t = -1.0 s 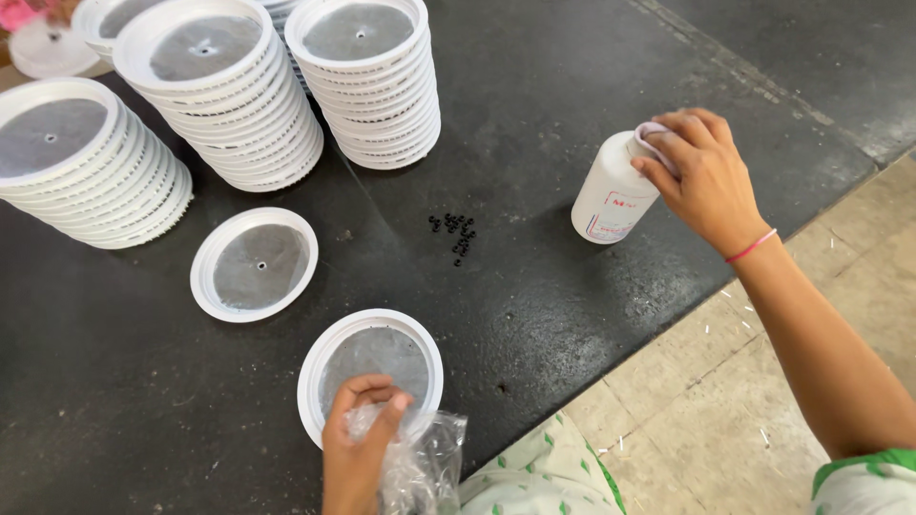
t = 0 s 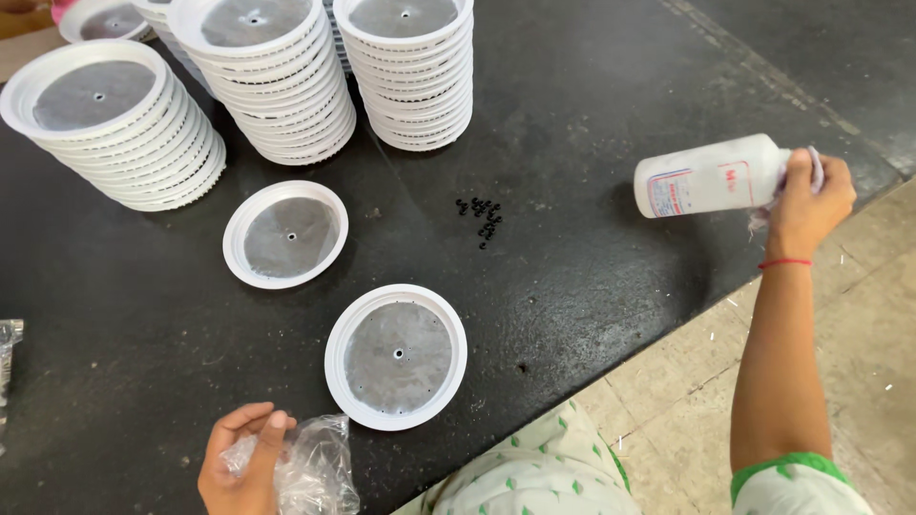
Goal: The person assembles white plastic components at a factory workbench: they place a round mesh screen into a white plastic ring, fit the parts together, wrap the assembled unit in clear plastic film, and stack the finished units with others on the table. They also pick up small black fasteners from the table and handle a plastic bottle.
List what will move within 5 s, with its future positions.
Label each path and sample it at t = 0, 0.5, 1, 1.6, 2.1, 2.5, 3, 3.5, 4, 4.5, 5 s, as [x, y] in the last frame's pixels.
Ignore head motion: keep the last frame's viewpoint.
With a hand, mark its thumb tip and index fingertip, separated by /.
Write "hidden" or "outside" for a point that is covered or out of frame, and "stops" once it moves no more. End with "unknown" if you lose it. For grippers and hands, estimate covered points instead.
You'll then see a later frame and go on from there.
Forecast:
white plastic bottle: [714, 177] [587, 184] stops
small white cloth: [810, 172] hidden hidden [419, 278] [450, 306] [448, 304] [434, 287] [445, 296] [441, 293] [390, 270] [382, 267]
white plastic ring with mesh screen: [396, 356] [396, 356] [389, 348] [382, 344] [376, 342] [377, 343] stops
crumpled clear plastic film: [308, 466] [371, 505] [384, 452] [373, 445] [364, 440] [366, 440] [365, 441] [369, 441] [369, 441] [374, 435] [374, 436]
left hand: [281, 419]/[268, 410] [343, 443]/[332, 438] [354, 391]/[322, 370] [348, 385]/[314, 351] [338, 376]/[307, 340] [340, 375]/[310, 340] [341, 378]/[308, 343] [341, 376]/[307, 341] [343, 378]/[310, 343] [343, 373]/[320, 345] [343, 373]/[320, 343]

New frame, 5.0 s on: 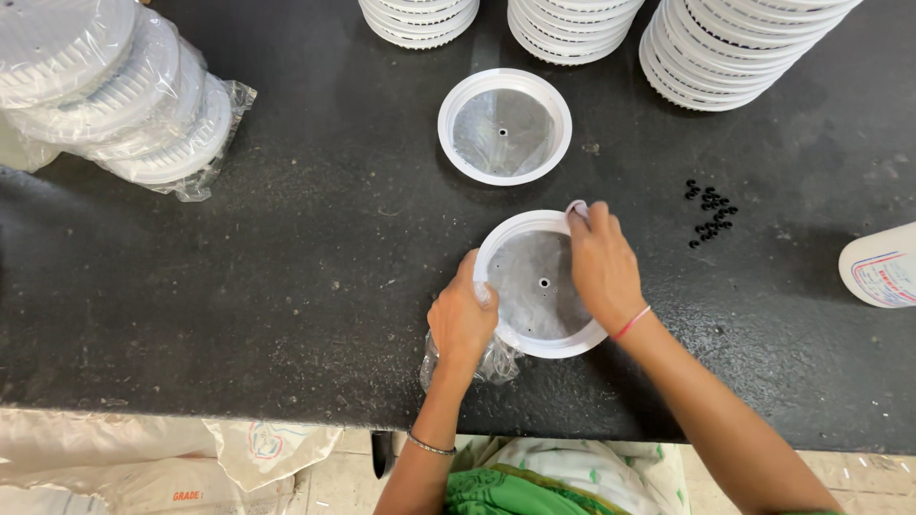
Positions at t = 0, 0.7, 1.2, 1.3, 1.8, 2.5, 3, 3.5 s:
small white cloth: [577, 210] [545, 352] [619, 258] [618, 257] [626, 280] [630, 292] [631, 283] [633, 328]
crumpled clear plastic film: [488, 356] [472, 362] [492, 374] stops
left hand: [486, 287]/[479, 249] [479, 290]/[457, 265] [510, 309]/[476, 266] [510, 309]/[476, 267] [510, 311]/[473, 268] [499, 304]/[469, 262] stops
right hand: [574, 241]/[567, 211] [568, 389]/[536, 357] [636, 294]/[617, 257] [635, 292]/[616, 259] [638, 300]/[619, 271] [649, 310]/[624, 276] [647, 301]/[624, 271] [651, 342]/[619, 307]

